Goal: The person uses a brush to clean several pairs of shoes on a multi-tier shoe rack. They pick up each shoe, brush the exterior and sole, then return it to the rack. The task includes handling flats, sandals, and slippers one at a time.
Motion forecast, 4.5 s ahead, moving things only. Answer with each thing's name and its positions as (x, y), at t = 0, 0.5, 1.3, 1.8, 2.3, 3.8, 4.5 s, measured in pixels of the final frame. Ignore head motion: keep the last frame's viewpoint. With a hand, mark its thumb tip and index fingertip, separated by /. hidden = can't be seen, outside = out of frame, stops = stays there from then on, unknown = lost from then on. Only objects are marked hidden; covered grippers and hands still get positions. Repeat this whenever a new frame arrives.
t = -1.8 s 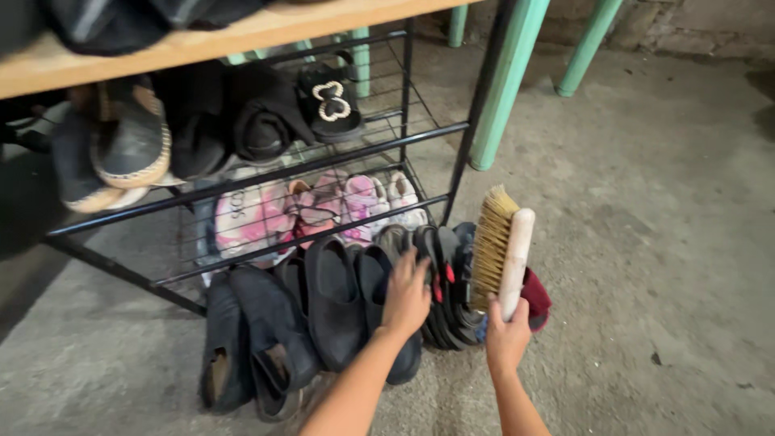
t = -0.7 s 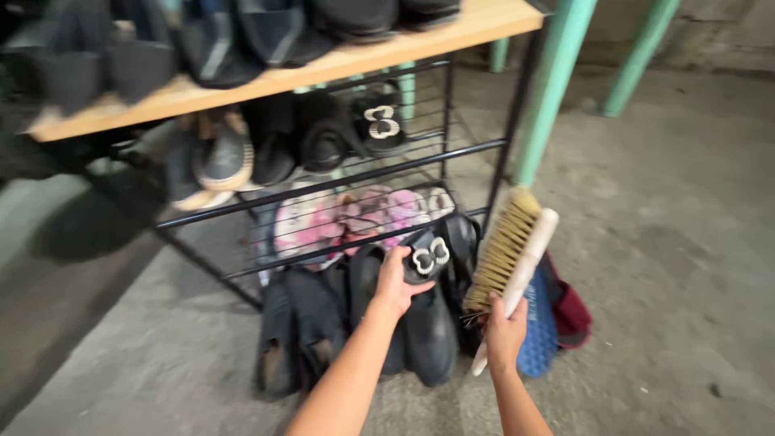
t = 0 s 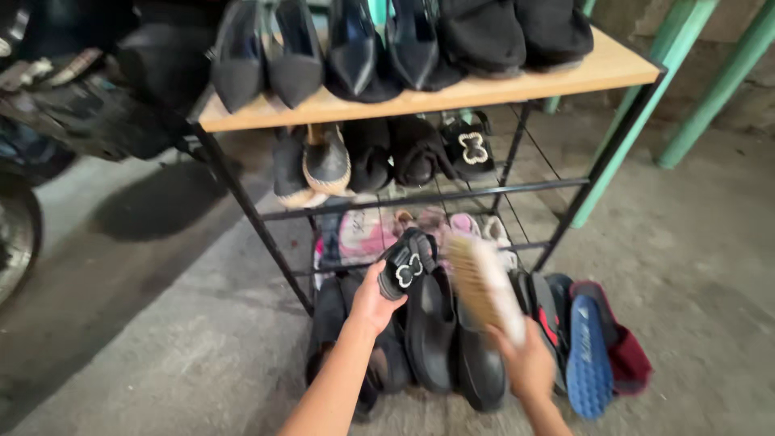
white hand brush with tan bristles: (487, 291) (455, 304) (469, 313) (493, 290) (438, 316) (554, 288) (571, 290)
black sandal with pearl bow: (406, 264) (417, 261) (418, 274) (424, 291) (427, 266) (464, 277) (525, 130)
left hand: (378, 261)/(391, 258) (390, 273)/(407, 268) (389, 279)/(397, 270) (400, 293)/(403, 283) (382, 287)/(391, 281) (414, 273)/(421, 273) (530, 159)/(507, 159)
right hand: (489, 331)/(510, 321) (472, 339)/(491, 322) (484, 347)/(502, 329) (510, 328)/(529, 316) (470, 350)/(483, 328) (543, 322)/(551, 322) (556, 319)/(559, 323)

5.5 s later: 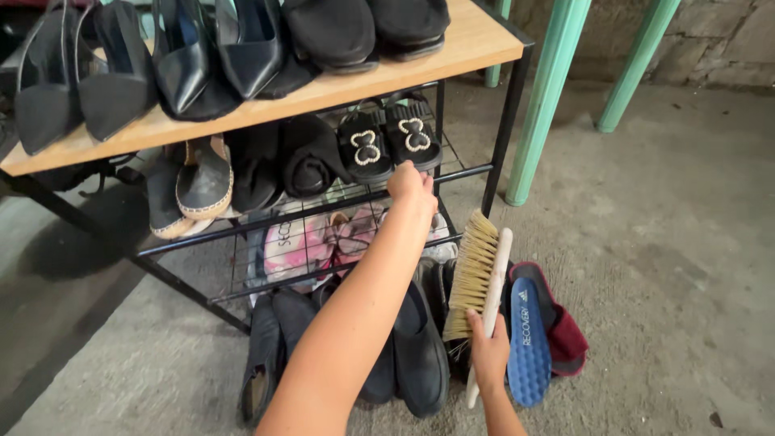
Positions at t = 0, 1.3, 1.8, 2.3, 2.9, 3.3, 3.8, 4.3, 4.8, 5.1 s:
white hand brush with tan bristles: (483, 282) (560, 362) (523, 300) (467, 293) (414, 317) (435, 318) (460, 318) (421, 322) (399, 328) (342, 346)
blue insole: (528, 340) (528, 340) (463, 293) (392, 311) (418, 283) (398, 303) (410, 294) (373, 307) (366, 311) (382, 305)
left hand: (410, 161)/(412, 164) (458, 346)/(453, 331) (408, 280)/(403, 288) (345, 304)/(349, 300) (328, 311)/(334, 305) (352, 300)/(350, 287) (380, 290)/(374, 284) (335, 311)/(349, 312) (313, 308)/(336, 309) (306, 304)/(333, 308)
right hand: (472, 313)/(478, 312) (537, 371)/(545, 369) (516, 330)/(509, 312) (461, 325)/(468, 311) (421, 347)/(440, 328) (436, 336)/(445, 324) (454, 337)/(460, 325) (426, 349)/(438, 316) (411, 356)/(419, 320) (373, 373)/(376, 331)

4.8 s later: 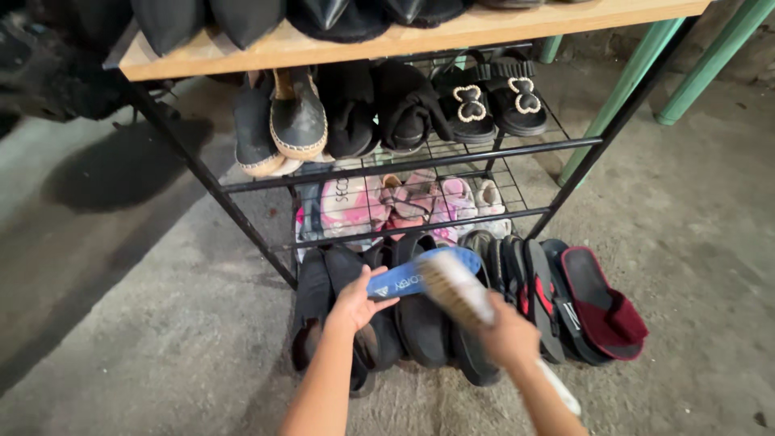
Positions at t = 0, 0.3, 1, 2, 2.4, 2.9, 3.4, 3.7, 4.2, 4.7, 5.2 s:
white hand brush with tan bristles: (463, 296) (405, 306) (434, 291) (492, 268) (471, 270) (474, 242) (512, 238) (478, 241) (469, 248) (497, 253) (516, 278)
blue insole: (418, 275) (434, 272) (429, 263) (404, 261) (413, 251) (400, 202) (378, 181) (345, 99) (356, 88) (352, 75) (343, 94)
left hand: (365, 265)/(386, 270) (357, 260)/(381, 268) (372, 261)/(386, 255) (370, 256)/(372, 245) (398, 215)/(400, 202) (418, 270)/(410, 255) (367, 215)/(355, 208) (328, 107)/(323, 84) (364, 99)/(347, 91) (387, 117)/(361, 82) (388, 284)/(387, 259)
right hand: (474, 325)/(485, 290) (436, 336)/(441, 295) (455, 330)/(460, 291) (492, 299)/(494, 283) (469, 303)/(465, 280) (460, 281)/(462, 255) (495, 272)/(495, 251) (465, 273)/(467, 251) (458, 277)/(459, 255) (484, 279)/(486, 263) (501, 299)/(507, 286)

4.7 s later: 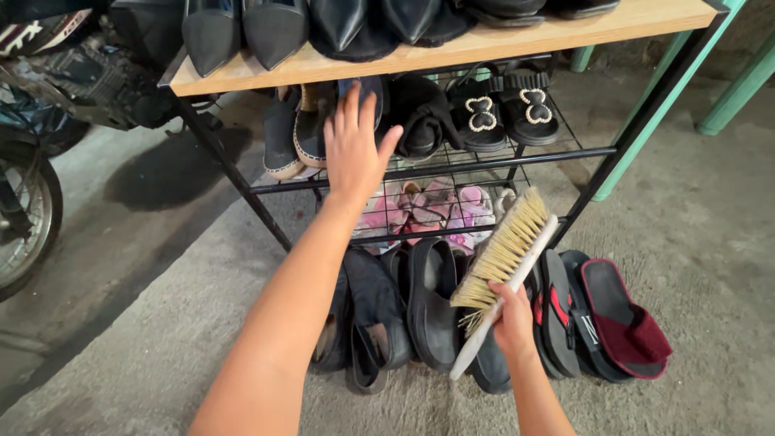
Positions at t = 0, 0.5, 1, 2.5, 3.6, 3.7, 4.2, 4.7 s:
white hand brush with tan bristles: (507, 260) (528, 286) (505, 309) (440, 288) (406, 329) (426, 293) (402, 315) (492, 281)
blue insole: (367, 94) (359, 113) stops
black rubber clog: (432, 304) (432, 304) (440, 292) (356, 273) (370, 271) (378, 266) (386, 283) (371, 260)
left hand: (395, 132)/(372, 102) (401, 288)/(401, 264) (443, 329)/(410, 310) (358, 261)/(391, 269) (366, 277)/(390, 285) (368, 280)/(389, 288) (372, 308)/(381, 305) (361, 277)/(389, 273)
right hand: (494, 286)/(497, 270) (512, 307)/(519, 294) (495, 327)/(498, 315) (466, 330)/(478, 307) (450, 342)/(450, 314) (466, 315)/(466, 292) (454, 322)/(455, 301) (499, 313)/(508, 288)

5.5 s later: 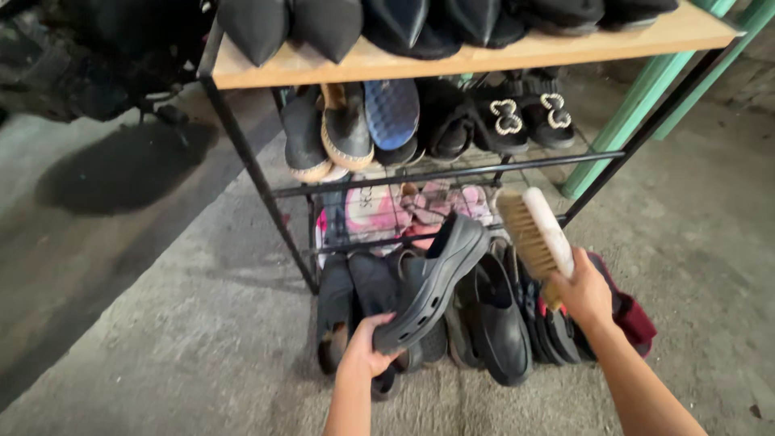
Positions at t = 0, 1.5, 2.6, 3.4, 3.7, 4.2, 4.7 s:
white hand brush with tan bristles: (538, 240) (476, 292) (526, 288) (443, 289) (455, 290) (561, 299) (539, 321)
black rubber clog: (434, 283) (449, 265) (383, 259) (330, 209) (331, 203) (347, 202) (347, 202)
black rubber clog: (500, 320) (500, 320) (500, 320) (500, 320) (500, 320) (500, 320) (614, 280)
left hand: (390, 312)/(397, 311) (416, 301)/(400, 264) (346, 275)/(330, 264) (320, 213)/(308, 230) (315, 212)/(300, 227) (463, 285)/(446, 276) (469, 310)/(469, 315)
right hand: (542, 280)/(554, 260) (509, 326)/(511, 287) (545, 315)/(560, 284) (453, 312)/(455, 291) (465, 313)/(471, 289) (553, 321)/(550, 316) (533, 342)/(523, 335)

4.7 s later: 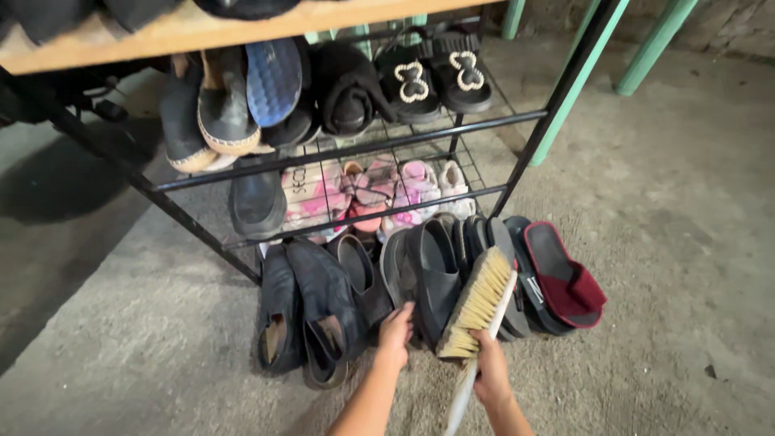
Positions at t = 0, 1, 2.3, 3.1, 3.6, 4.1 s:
white hand brush with tan bristles: (481, 309) (450, 306) (406, 299) (465, 292) (451, 295) (414, 311)
black rubber clog: (436, 281) (356, 333) (364, 300) (385, 305) (383, 312) (367, 293)
left hand: (412, 302)/(417, 306) (355, 287)/(365, 306) (355, 276)/(351, 295) (354, 287)/(349, 302) (365, 300)/(354, 305) (334, 283)/(350, 301)
right hand: (474, 331)/(466, 324) (465, 343)/(470, 293) (438, 335)/(442, 290) (470, 319)/(481, 273) (466, 325)/(480, 280) (446, 344)/(444, 302)

